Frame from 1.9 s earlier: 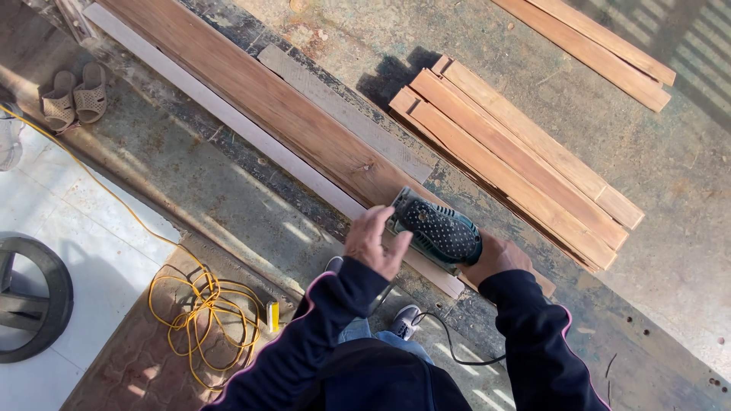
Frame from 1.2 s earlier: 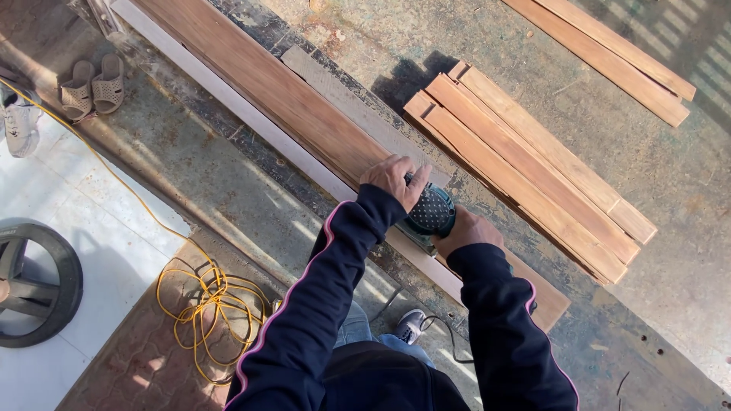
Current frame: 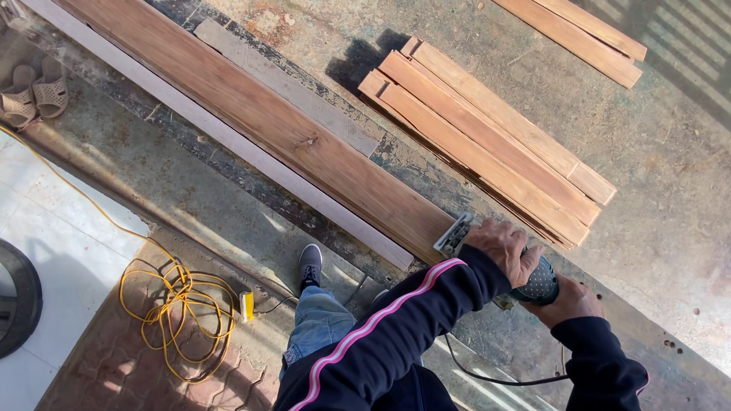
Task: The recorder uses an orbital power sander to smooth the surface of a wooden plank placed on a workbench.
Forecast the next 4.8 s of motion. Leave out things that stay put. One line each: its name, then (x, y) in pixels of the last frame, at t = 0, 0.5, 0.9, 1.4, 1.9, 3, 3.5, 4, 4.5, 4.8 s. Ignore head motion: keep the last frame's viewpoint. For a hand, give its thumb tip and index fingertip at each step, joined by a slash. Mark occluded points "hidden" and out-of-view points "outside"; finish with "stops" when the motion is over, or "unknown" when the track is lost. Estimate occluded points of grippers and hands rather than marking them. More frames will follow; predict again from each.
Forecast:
teal and black orbital power sander: (525, 279) (507, 251) (465, 219) (409, 184) (362, 155) (501, 253) (522, 307) (487, 295) (493, 289) (511, 294)
left hand: (541, 250)/(518, 241) (517, 221)/(497, 214) (467, 180)/(452, 180) (403, 142)/(394, 146) (352, 112)/(345, 119) (511, 217)/(494, 215) (526, 283)/(509, 276) (485, 268)/(474, 267) (494, 262)/(477, 258) (519, 266)/(500, 254)
right hand: (520, 303)/(542, 287) (506, 280)/(525, 261) (469, 246)/(484, 228) (416, 212)/(434, 191) (373, 187)/(390, 166) (500, 283)/(519, 266) (514, 330)/(532, 302) (483, 314)/(504, 290) (491, 312)/(506, 281) (506, 316)/(522, 288)

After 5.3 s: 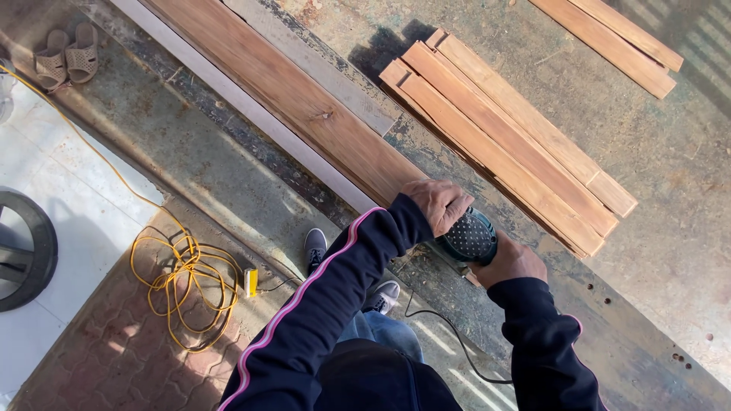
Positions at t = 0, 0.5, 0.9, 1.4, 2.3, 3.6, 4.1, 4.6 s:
teal and black orbital power sander: (464, 235) (402, 188) (365, 155) (321, 106) (420, 214) (482, 252) (515, 279) (471, 248)
left hand: (468, 203)/(461, 202) (397, 148)/(393, 150) (351, 110)/(351, 114) (296, 54)/(299, 61) (412, 177)/(405, 172) (476, 218)/(470, 215) (529, 249)/(504, 240) (474, 215)/(455, 215)
right hand: (468, 261)/(486, 240) (410, 216)/(430, 198) (376, 183)/(396, 167) (333, 138)/(355, 120) (422, 242)/(446, 217) (486, 278)/(504, 257) (513, 303)/(531, 278) (473, 273)/(492, 248)

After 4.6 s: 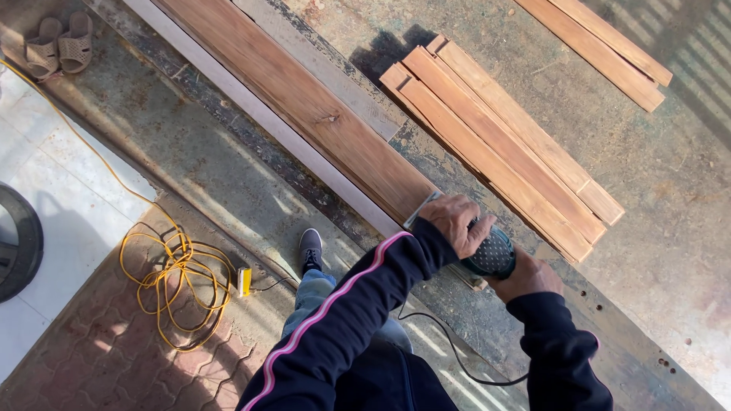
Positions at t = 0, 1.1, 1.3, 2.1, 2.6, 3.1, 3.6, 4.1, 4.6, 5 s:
teal and black orbital power sander: (485, 252) (348, 134) (352, 143) (488, 250) (548, 308) (516, 293) (444, 232) (373, 167) (317, 115) (296, 91)
left hand: (492, 219)/(472, 219) (334, 90)/(332, 95) (339, 93)/(336, 103) (491, 213)/(477, 215) (561, 276)/(545, 272) (520, 260)/(508, 260) (435, 192)/(429, 195) (354, 124)/(352, 131) (292, 65)/(294, 75) (270, 38)/(273, 47)
right hand: (485, 276)/(503, 252) (357, 163)/(378, 147) (362, 173)/(386, 155) (485, 277)/(506, 247) (535, 331)/(555, 308) (512, 320)/(530, 296) (449, 257)/(468, 234) (381, 195)/(403, 176) (329, 144)/(351, 128) (310, 122)/(332, 106)

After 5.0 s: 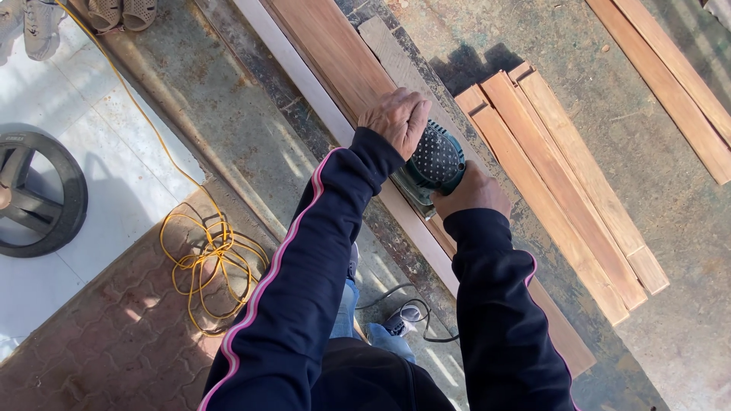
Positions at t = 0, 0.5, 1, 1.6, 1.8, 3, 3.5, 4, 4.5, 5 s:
teal and black orbital power sander: (432, 159) (439, 172) (513, 286) (586, 396) outside (605, 394) (597, 377) (539, 310) (494, 248) (461, 207)
left hand: (426, 104)/(421, 108) (434, 122)/(432, 124) (521, 246)/(513, 246) (613, 380)/(596, 371) (632, 405)/(616, 396) (634, 394)/(616, 390) (625, 373)/(609, 362) (550, 289)/(542, 283) (496, 212)/(489, 211) (461, 165)/(455, 167)
right hand: (435, 192)/(461, 176) (443, 207)/(468, 191) (504, 310)/(530, 288) (570, 409)/(596, 384) outside/(608, 396) (585, 399)/(611, 376) (576, 385)/(603, 362) (530, 327)/(554, 303) (487, 270)/(511, 246) (458, 234)/(483, 216)

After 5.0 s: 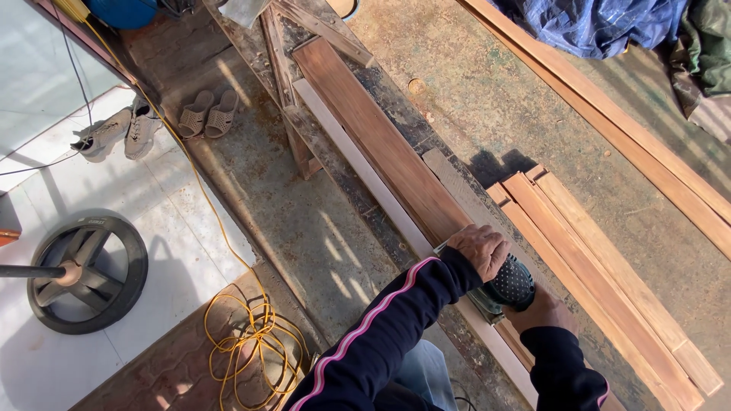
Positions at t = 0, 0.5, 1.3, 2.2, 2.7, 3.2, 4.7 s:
teal and black orbital power sander: (506, 282) (475, 257) (450, 223) (389, 162) (420, 212) (471, 274) outside
left hand: (507, 245)/(500, 246) (471, 217)/(467, 221) (459, 190)/(441, 196) (397, 126)/(390, 138) (428, 172)/(421, 183) (478, 237)/(466, 240) outside/(605, 382)
right hand: (504, 308)/(524, 291) (476, 283)/(496, 267) (447, 246)/(465, 237) (400, 187)/(408, 181) (428, 241)/(438, 236) (470, 302)/(488, 297) outside

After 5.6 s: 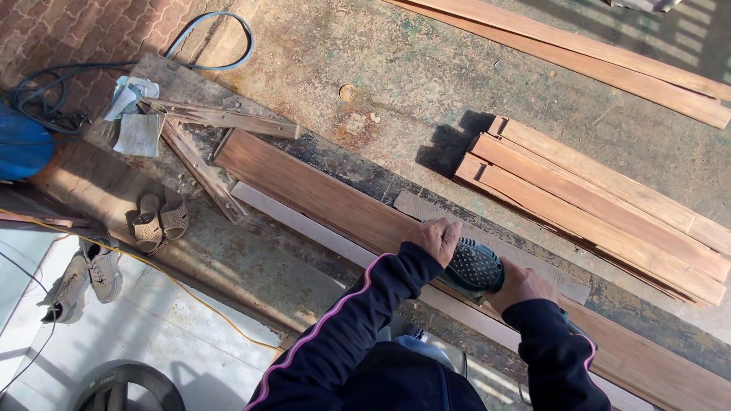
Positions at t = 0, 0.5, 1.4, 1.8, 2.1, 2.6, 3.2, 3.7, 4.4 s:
teal and black orbital power sander: (472, 266) (409, 224) (404, 245) (438, 280) (481, 308) (563, 345) (545, 349) (577, 364) outside
left hand: (457, 224)/(446, 237) (392, 181)/(388, 194) (384, 203)/(379, 217) (418, 244)/(417, 244) (462, 270)/(458, 276) (547, 307)/(534, 314) (529, 312)/(518, 319) (562, 330)/(555, 330) outside
right hand: (481, 291)/(492, 267) (422, 251)/(434, 229) (420, 274)/(429, 247) (451, 308)/(460, 274) (494, 337)/(500, 298) (565, 373)/(570, 331) (557, 374)/(562, 338) (586, 392)/(592, 356) outside

